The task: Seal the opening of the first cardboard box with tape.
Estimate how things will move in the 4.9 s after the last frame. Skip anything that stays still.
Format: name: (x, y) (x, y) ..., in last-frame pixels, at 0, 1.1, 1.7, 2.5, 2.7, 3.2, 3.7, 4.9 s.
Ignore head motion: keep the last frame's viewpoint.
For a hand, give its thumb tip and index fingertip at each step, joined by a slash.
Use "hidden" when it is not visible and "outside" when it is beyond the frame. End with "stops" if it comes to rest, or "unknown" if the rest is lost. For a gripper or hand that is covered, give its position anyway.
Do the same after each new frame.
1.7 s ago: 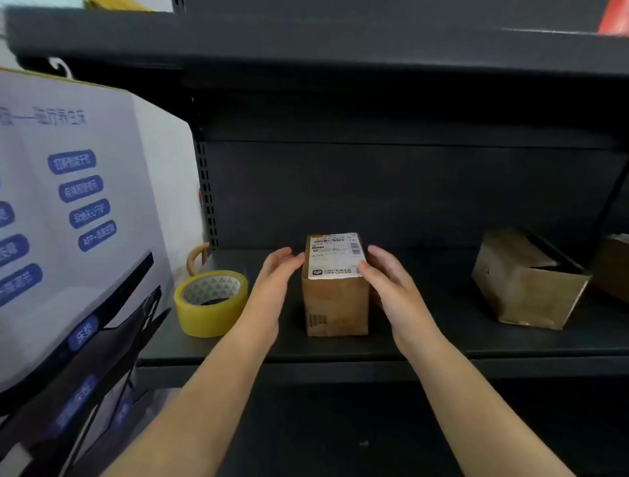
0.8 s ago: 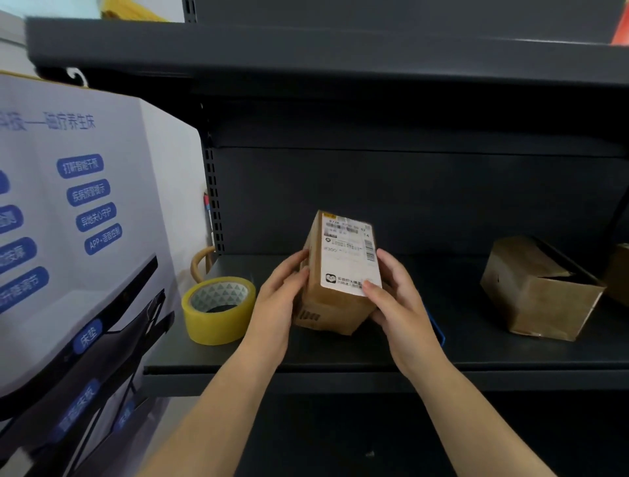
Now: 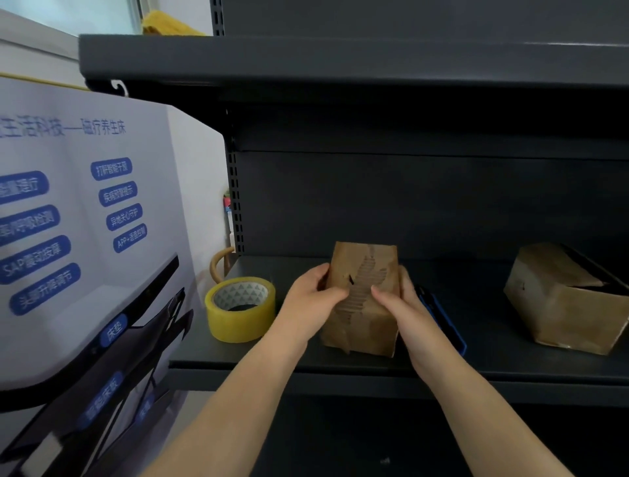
small cardboard box with intact white label: (362, 298) (342, 300) (356, 303) stops
yellowish roll of packing tape: (241, 309) (227, 297) (241, 271) (237, 243) (260, 235) (255, 244) (249, 258) (261, 294)
left hand: (347, 285)/(345, 261) (251, 305)/(274, 275) (247, 277)/(286, 247) (239, 216)/(239, 238) (288, 200)/(263, 219) (286, 214)/(262, 232) (299, 238)/(268, 246) (303, 283)/(282, 282)
right hand: (364, 283)/(380, 252) (312, 300)/(337, 276) (301, 224)/(304, 241) (345, 196)/(348, 209) (380, 224)/(380, 238) (415, 237)/(415, 251) (425, 262)/(426, 277) (379, 239)/(396, 222)

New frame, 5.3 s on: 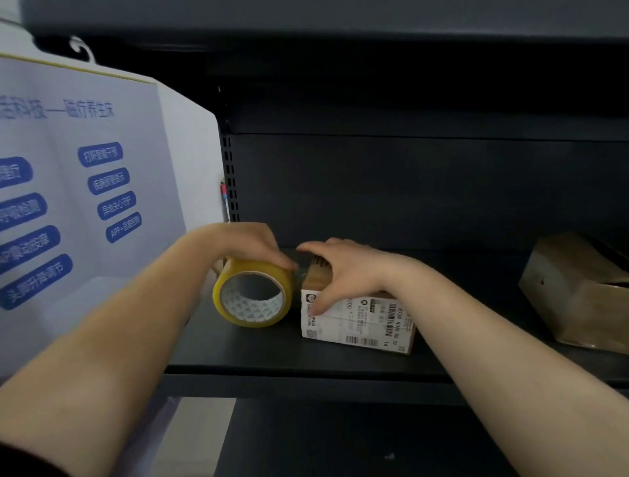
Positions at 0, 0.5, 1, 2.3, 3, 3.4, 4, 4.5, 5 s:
small cardboard box with intact white label: (359, 303) (353, 287) (367, 294) (328, 279) (359, 289) (359, 292) (353, 293) (342, 279) (341, 287)
yellowish roll of packing tape: (254, 291) (231, 240) (247, 271) (239, 238) (200, 290) (210, 294) (214, 294) (221, 233) (240, 267)
left hand: (301, 265)/(271, 273) (256, 191)/(241, 220) (299, 243)/(278, 253) (246, 200)/(239, 225) (251, 267)/(231, 277) (263, 277)/(241, 279) (266, 257)/(240, 274) (249, 184)/(238, 218) (284, 233)/(264, 246)
right hand: (307, 310)/(294, 241) (331, 273)/(318, 204) (374, 289)/(369, 241) (325, 269)/(317, 205) (385, 294)/(366, 231) (387, 302)/(372, 256) (305, 298)/(287, 232) (336, 257)/(324, 197) (349, 281)/(337, 219)

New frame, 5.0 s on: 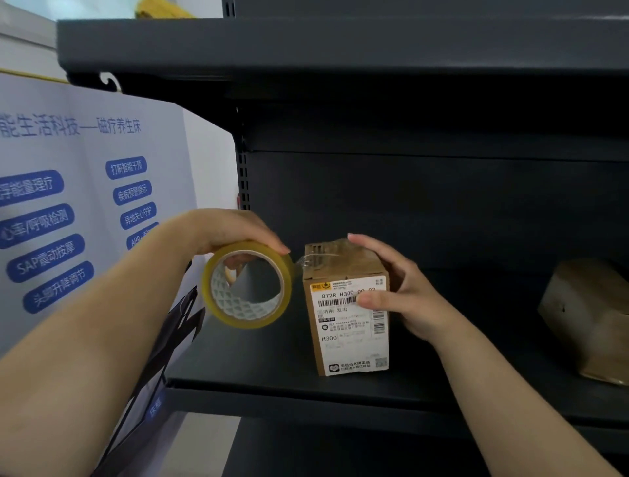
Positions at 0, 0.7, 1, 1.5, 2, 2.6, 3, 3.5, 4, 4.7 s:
small cardboard box with intact white label: (347, 308) (362, 312) (374, 303) (374, 306) (373, 313) (362, 312) (354, 289) (354, 277) stops
yellowish roll of packing tape: (248, 284) (277, 285) (253, 268) (221, 282) (248, 313) (259, 330) (298, 343) (348, 345) stops
blue utility knife: (471, 356) (471, 356) (471, 356) (471, 356) (471, 356) (471, 356) (471, 356) (471, 356) (470, 352) (409, 291)
left hand: (292, 251)/(271, 264) (296, 244)/(292, 260) (281, 221)/(268, 245) (266, 249)/(251, 263) (292, 285)/(282, 297) (300, 300)/(311, 295) (331, 303)/(325, 275) (368, 297)/(371, 271) (364, 299)/(368, 271) (361, 299)/(366, 270)
right hand: (355, 302)/(345, 239) (318, 302)/(299, 237) (360, 286)/(334, 219) (382, 294)/(362, 236) (401, 324)/(373, 264) (337, 276)/(371, 251) (339, 264)/(357, 244) (343, 259)/(349, 240) (430, 317)/(461, 328) (392, 302)/(387, 295)

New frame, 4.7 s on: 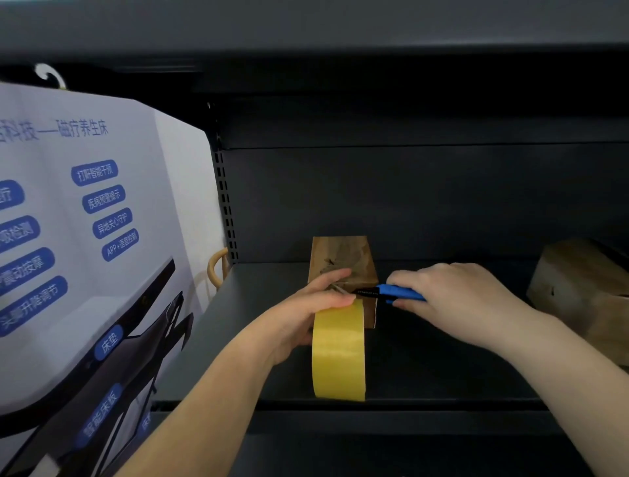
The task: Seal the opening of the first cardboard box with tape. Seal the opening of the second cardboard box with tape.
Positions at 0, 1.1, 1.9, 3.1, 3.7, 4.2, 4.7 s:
small cardboard box with intact white label: (343, 275) (343, 275) (342, 298) hidden (525, 311) stops
yellowish roll of packing tape: (339, 349) (338, 348) (259, 341) (482, 326) (558, 342) (562, 350) (619, 308)
blue utility knife: (405, 293) (496, 332) (496, 332) outside outside stops
small cardboard box with torn label: (583, 297) (583, 297) (583, 297) (583, 297) (583, 297) (595, 314) (614, 311)
left hand: (354, 301)/(357, 269) (355, 299)/(352, 268) (261, 295)/(254, 261) (501, 308)/(471, 241) (609, 329)/(527, 280) outside/(520, 279) outside/(621, 239)
right hand: (385, 301)/(380, 294) (323, 279)/(319, 253) (326, 321)/(320, 262) outside outside (606, 324)/(548, 256) outside/(607, 260)

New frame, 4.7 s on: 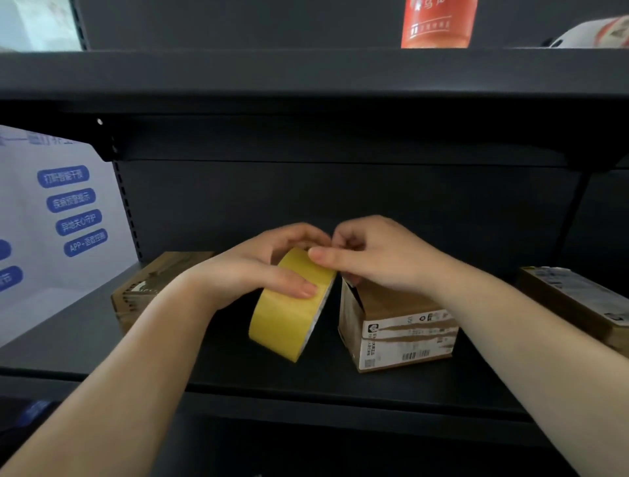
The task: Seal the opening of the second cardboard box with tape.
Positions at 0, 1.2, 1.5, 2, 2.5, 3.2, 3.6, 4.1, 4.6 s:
yellowish roll of packing tape: (292, 305) (277, 284) (258, 294) (265, 296) (266, 315) (268, 335) (268, 336) (257, 337) (239, 334)
small cardboard box with torn label: (398, 321) (398, 321) (398, 321) (398, 321) (398, 321) (402, 320) (376, 324) stops
left hand: (310, 291)/(336, 248) (258, 228)/(265, 275) (291, 241)/(272, 264) (311, 254)/(279, 273) (310, 275)/(281, 291) (310, 295)/(291, 306) (312, 297)/(293, 312) (300, 297)/(286, 307) (275, 283)/(261, 295)
right hand: (304, 249)/(329, 267) (387, 179)/(403, 198) (455, 198)/(460, 214) (458, 242)/(470, 259) (453, 266)/(461, 284) (447, 289)/(435, 298) (431, 306)/(446, 311) (395, 325)/(374, 252) (324, 341)/(304, 272)

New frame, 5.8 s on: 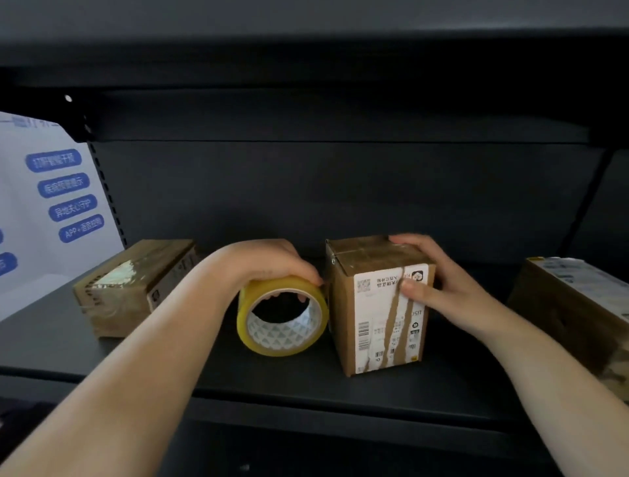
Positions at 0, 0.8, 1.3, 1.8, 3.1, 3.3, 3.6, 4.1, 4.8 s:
yellowish roll of packing tape: (283, 315) (289, 288) (241, 293) (274, 292) (235, 261) (206, 284) (244, 314) (307, 300) (240, 302)
small cardboard box with torn label: (380, 305) (383, 295) (370, 305) (377, 316) (359, 302) (364, 299) (372, 298) (396, 309) (378, 294)
left hand: (327, 278)/(310, 294) (287, 241)/(292, 271) (278, 252)/(257, 275) (322, 257)/(297, 277) (237, 213)/(237, 239) (234, 242)/(242, 251) (291, 279)/(273, 296) (354, 279)/(335, 281) (276, 255)/(256, 282)
right hand: (395, 286)/(387, 242) (349, 289)/(317, 225) (384, 287)/(363, 238) (404, 320)/(383, 264) (345, 289)/(322, 228) (364, 278)/(346, 223) (383, 282)/(366, 235) (373, 327)/(332, 246) (400, 282)/(376, 241)

